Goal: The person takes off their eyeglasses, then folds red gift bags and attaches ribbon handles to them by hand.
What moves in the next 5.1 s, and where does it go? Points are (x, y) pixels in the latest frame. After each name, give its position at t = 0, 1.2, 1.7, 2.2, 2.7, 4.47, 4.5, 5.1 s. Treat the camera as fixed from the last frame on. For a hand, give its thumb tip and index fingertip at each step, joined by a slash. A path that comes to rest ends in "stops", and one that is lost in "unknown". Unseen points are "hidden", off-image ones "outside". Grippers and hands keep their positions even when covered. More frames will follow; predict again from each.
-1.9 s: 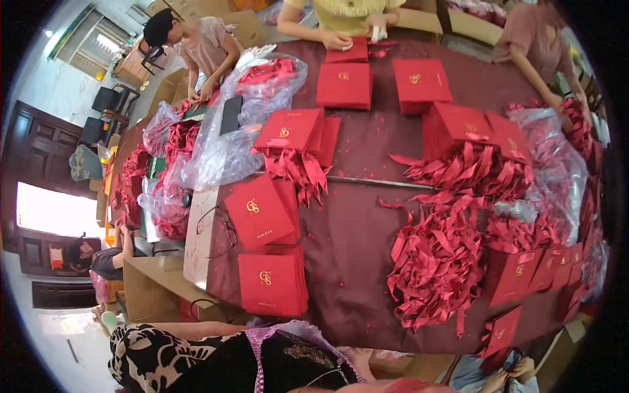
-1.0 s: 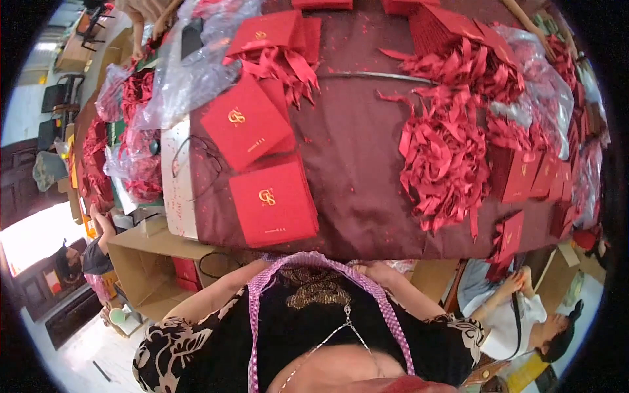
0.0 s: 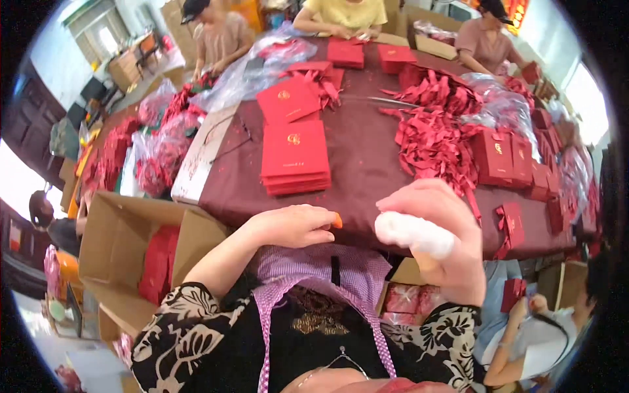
small stack of red gift bags: (294, 151) (302, 149) (301, 152) (310, 147) (317, 146) (390, 135) (392, 136) (402, 137)
large stack of red gift bags: (296, 183) (296, 183) (296, 183) (296, 183) (296, 183) (292, 160) (291, 160) (286, 156)
left hand: (329, 243)/(335, 231) (266, 141)/(269, 140) (280, 159)/(275, 145) (285, 160)/(269, 137) (292, 161)/(277, 132) (309, 189)/(321, 154) (307, 186)/(319, 154) (291, 174)/(304, 153)
right hand: (393, 244)/(379, 232) (342, 147)/(336, 149) (322, 167)/(325, 152) (326, 166)/(334, 141) (326, 156)/(330, 145) (393, 148)/(389, 140) (394, 148)/(391, 140) (410, 151)/(405, 144)

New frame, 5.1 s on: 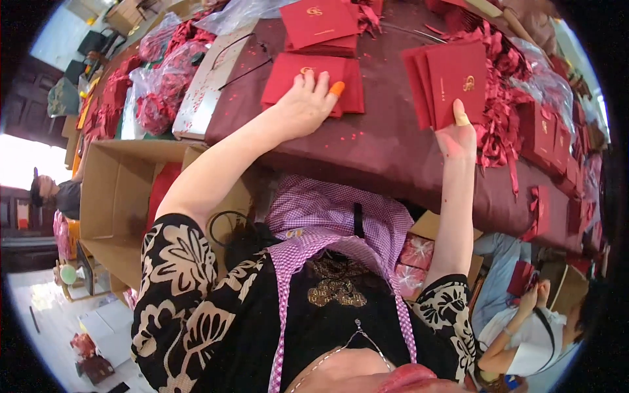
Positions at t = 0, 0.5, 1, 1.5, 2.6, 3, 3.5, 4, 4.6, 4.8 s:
purple-framed eyeglasses: (252, 53) (252, 53) (252, 53) (252, 53) (248, 53) (247, 53) (248, 56) outside (406, 78) (457, 128)
small stack of red gift bags: (448, 83) (455, 83) (419, 118) (404, 118) (399, 109) (408, 120) stops
red gift bag with gold logo: hidden hidden hidden (414, 120) (410, 106) (418, 113) stops
left hand: (318, 105)/(337, 81) (334, 116)/(336, 71) (384, 84)/(391, 91) (386, 94)/(388, 67) (343, 70)/(347, 56) (241, 66)/(241, 63) (245, 82)/(240, 81) (224, 26)/(227, 22) (413, 116)/(417, 99) (369, 18)/(384, 7)
right hand: (459, 99)/(452, 90) (462, 106)/(480, 93) (434, 143)/(431, 130) (397, 155)/(403, 130) (396, 150)/(407, 124) (467, 161)/(474, 149) (459, 153)/(464, 144) (452, 131)/(459, 115) (439, 142)/(445, 125) (488, 141)/(494, 132)

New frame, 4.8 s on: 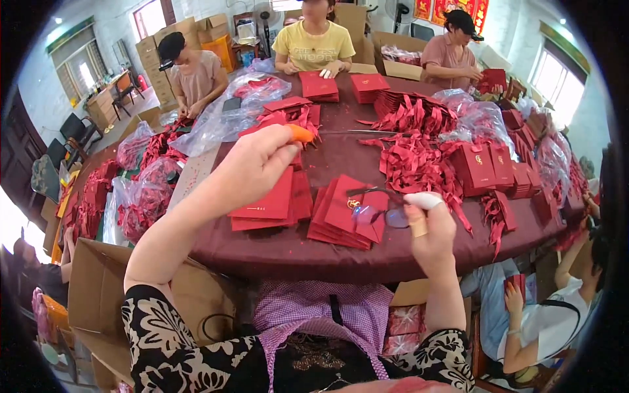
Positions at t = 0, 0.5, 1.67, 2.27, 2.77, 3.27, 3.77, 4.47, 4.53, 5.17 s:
purple-framed eyeglasses: (378, 211) (375, 214) (380, 247) (432, 297) hidden hidden hidden hidden hidden hidden
left hand: (300, 153)/(310, 139) (340, 208)/(348, 189) (324, 242)/(316, 214) (460, 305)/(429, 261) (316, 257)/(325, 225) (238, 201)/(264, 175) (327, 178)/(335, 153) (344, 194)/(329, 181) (344, 193)/(332, 182) (344, 193)/(336, 185)
right hand: (410, 209)/(413, 199) (429, 211)/(427, 206) (459, 286)/(461, 263) (482, 310)/(485, 296) (516, 312)/(513, 307) (531, 338)/(522, 337) (460, 201)/(463, 186) (417, 223)/(421, 218) (420, 220)/(424, 215) (372, 205)/(373, 201)

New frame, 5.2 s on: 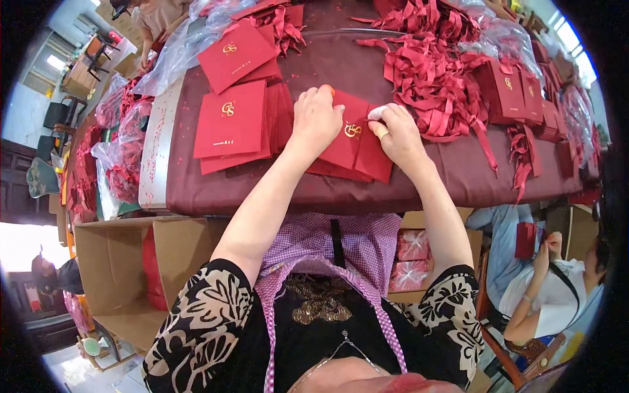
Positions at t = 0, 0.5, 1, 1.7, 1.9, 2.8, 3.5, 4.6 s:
red gift bag with gold logo: (358, 135) (357, 125) (349, 120) (351, 114) (355, 122) (356, 111) (347, 109) (352, 113)
right hand: (375, 121)/(377, 116) (374, 55)/(374, 53) (392, 52)/(391, 46) (356, 100)/(358, 96) (363, 92)/(365, 85) (366, 84)/(368, 80) (349, 101)/(355, 98) (364, 92)/(369, 93)

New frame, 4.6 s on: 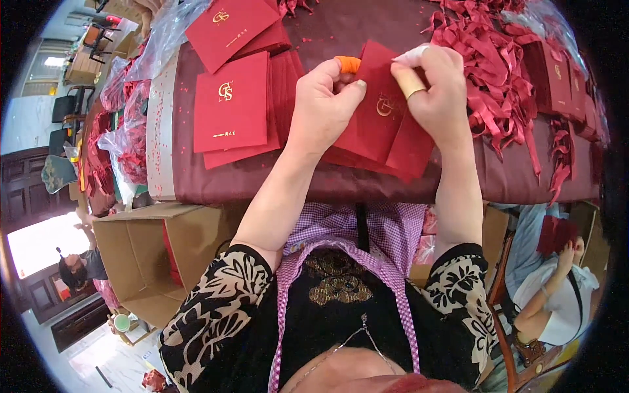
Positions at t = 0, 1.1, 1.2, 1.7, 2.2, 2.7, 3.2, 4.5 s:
red gift bag with gold logo: (387, 110) (383, 123) (383, 123) (380, 115) (382, 118) (389, 122) (395, 112) (400, 142)
left hand: (363, 83)/(364, 67) (359, 90)/(368, 73) (359, 90)/(368, 73) (355, 82)/(363, 66) (365, 86)/(371, 73) (371, 93)/(375, 74) (371, 88)/(376, 74) (383, 86)/(387, 78)
right hand: (399, 65)/(406, 67) (391, 58)/(391, 54) (391, 58)/(391, 54) (385, 75)/(390, 74) (386, 80)/(391, 77) (389, 80)/(397, 82) (391, 77)/(395, 74) (410, 81)/(402, 72)

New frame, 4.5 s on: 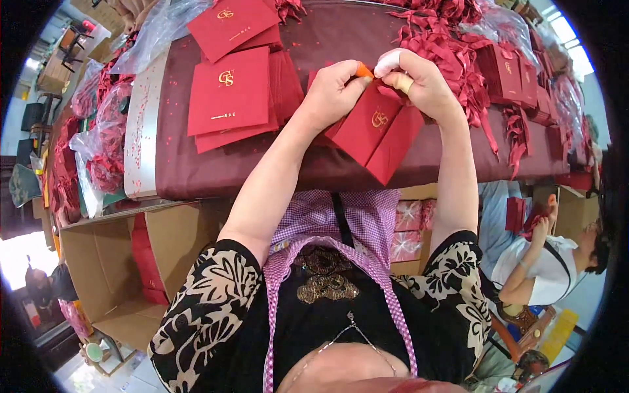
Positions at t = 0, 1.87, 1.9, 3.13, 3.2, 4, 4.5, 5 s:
red gift bag with gold logo: (378, 126) (382, 112) (383, 111) (372, 108) (372, 108) (374, 109) (375, 110) (378, 106)
red ribbon handle: (391, 93) (416, 91) (416, 89) (382, 80) (382, 80) (381, 81) (384, 80) (390, 80)
left hand: (363, 81)/(365, 75) (355, 82)/(351, 81) (355, 82)/(352, 81) (350, 83)/(353, 76) (350, 84)/(353, 76) (350, 92)/(358, 79) (353, 90)/(362, 79) (356, 91)/(366, 80)
right hand: (385, 76)/(380, 69) (448, 107)/(448, 105) (452, 107)/(452, 105) (371, 110)/(372, 101) (369, 110)/(369, 103) (371, 104)/(372, 109) (367, 104)/(370, 107) (369, 101)/(378, 108)

